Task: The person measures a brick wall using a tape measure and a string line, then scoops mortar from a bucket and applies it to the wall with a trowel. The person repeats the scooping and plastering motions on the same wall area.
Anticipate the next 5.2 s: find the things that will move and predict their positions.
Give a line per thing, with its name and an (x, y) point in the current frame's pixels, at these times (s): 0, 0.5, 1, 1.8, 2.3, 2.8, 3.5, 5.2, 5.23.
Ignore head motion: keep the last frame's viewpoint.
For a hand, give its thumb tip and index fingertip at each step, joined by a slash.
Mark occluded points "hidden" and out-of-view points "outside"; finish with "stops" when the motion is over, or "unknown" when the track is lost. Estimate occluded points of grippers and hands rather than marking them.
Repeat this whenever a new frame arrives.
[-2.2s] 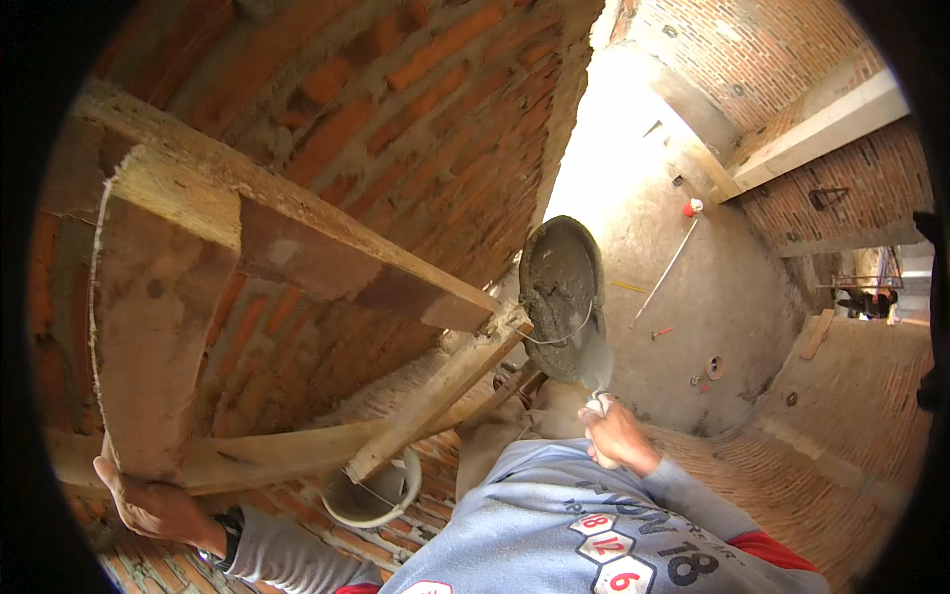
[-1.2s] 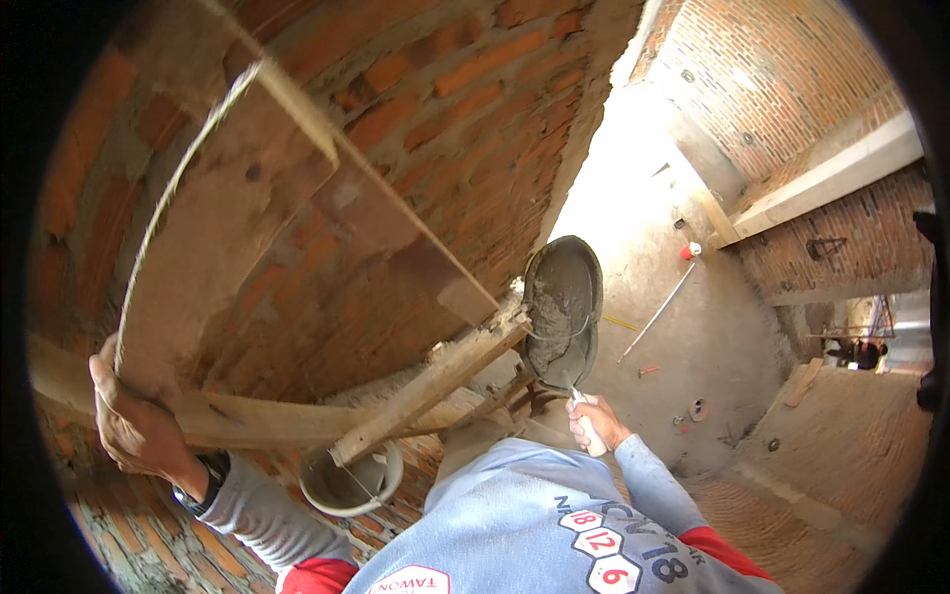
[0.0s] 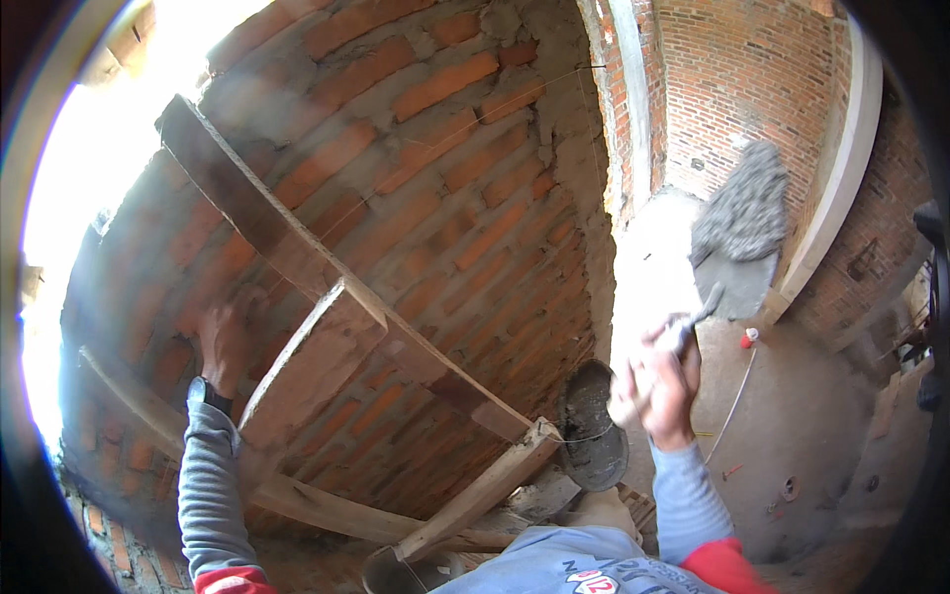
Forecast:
steel trowel with wooden handle: (721, 294) (444, 251) (471, 222) (439, 222) (586, 197) (550, 323) (665, 458) (655, 471) (661, 458)
right hand: (648, 343)/(651, 340) (433, 291)/(436, 274) (421, 233)/(424, 235) (396, 244)/(394, 261) (496, 211)/(503, 211) (552, 370)/(563, 343) (685, 496)/(694, 501) (652, 518)/(643, 512) (658, 502)/(650, 496)

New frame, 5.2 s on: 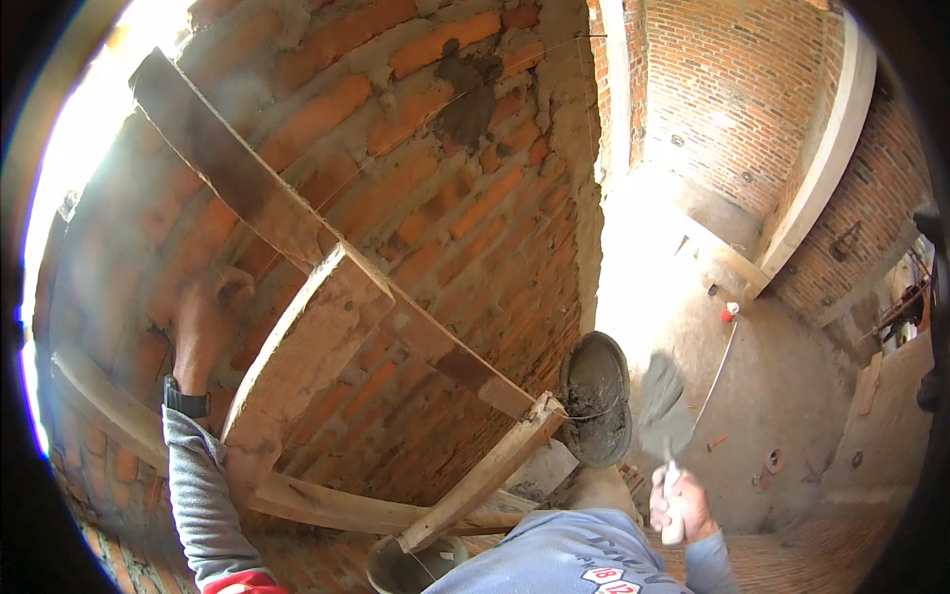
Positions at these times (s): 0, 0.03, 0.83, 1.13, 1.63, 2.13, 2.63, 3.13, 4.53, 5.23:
steel trowel with wooden handle: (667, 438) (674, 424) (485, 157) (505, 155) (664, 359) (624, 448) (618, 451) (622, 453) (451, 235) (409, 72)
left hand: (245, 289)/(242, 279) (245, 290)/(243, 280) (248, 301)/(245, 284) (247, 297)/(247, 286) (235, 297)/(237, 287) (225, 307)/(227, 299) (220, 320)/(221, 311) (224, 311)/(225, 302) (258, 306)/(259, 295) (248, 299)/(244, 283)
right hand: (668, 486)/(657, 481) (675, 470)/(664, 464) (441, 230)/(446, 228) (456, 186)/(455, 196) (672, 419)/(674, 422) (621, 471)/(628, 477) (613, 477)/(620, 480) (628, 494)/(638, 495) (438, 262)/(443, 250) (335, 70)/(334, 74)

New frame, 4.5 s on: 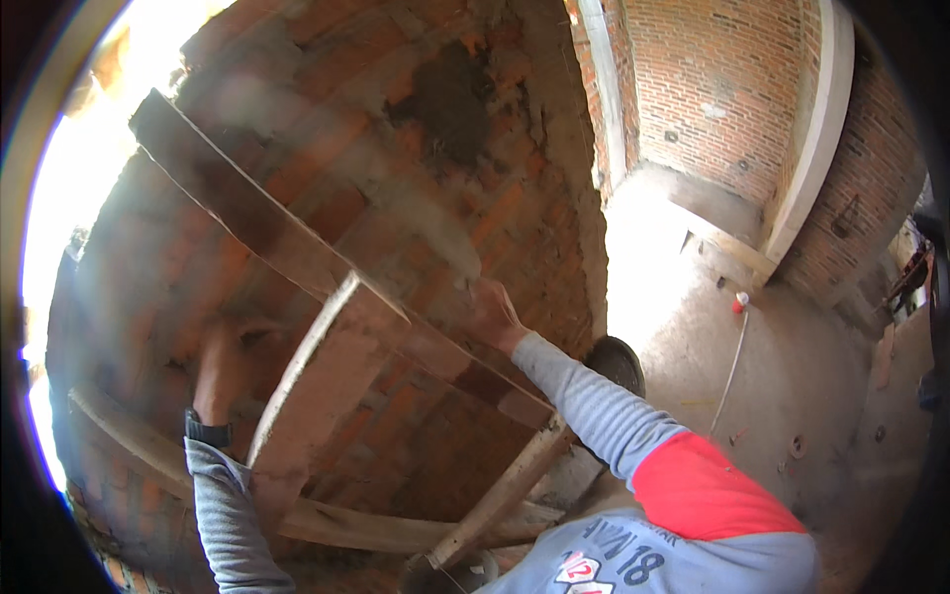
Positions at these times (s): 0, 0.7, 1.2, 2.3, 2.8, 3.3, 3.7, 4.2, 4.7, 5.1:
steel trowel with wooden handle: (460, 255) (407, 97) (620, 134) (474, 157) (496, 201) (445, 121) (450, 94) (484, 210) (570, 211) (690, 428)
left hand: (274, 338)/(274, 326) (262, 331)/(257, 315) (262, 332)/(259, 321) (256, 331)/(253, 321) (256, 328)/(254, 317) (258, 332)/(255, 320) (260, 334)/(255, 322) (260, 330)/(257, 319) (247, 330)/(245, 317) (240, 331)/(236, 321)
right hand: (449, 284)/(453, 271) (333, 100)/(333, 103) (527, 142)/(520, 153) (454, 173)/(461, 182) (468, 240)/(474, 248) (384, 128)/(386, 134) (443, 104)/(454, 122) (463, 250)/(474, 252) (592, 299)/(588, 299) (728, 466)/(731, 466)

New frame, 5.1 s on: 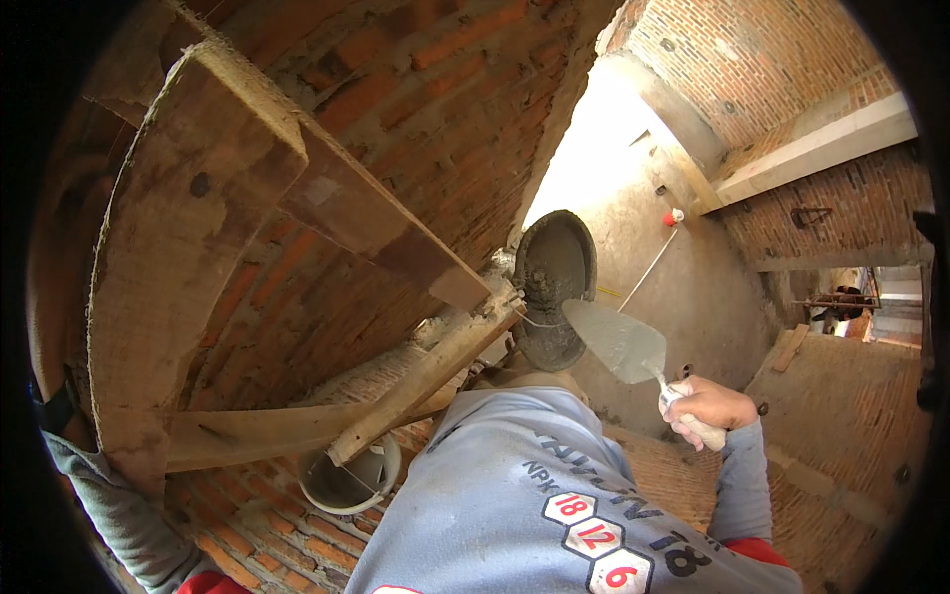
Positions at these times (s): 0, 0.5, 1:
steel trowel with wooden handle: (641, 359) (648, 366) (577, 366)
right hand: (670, 418)/(672, 418) (678, 421)/(680, 426) (578, 377)/(591, 387)

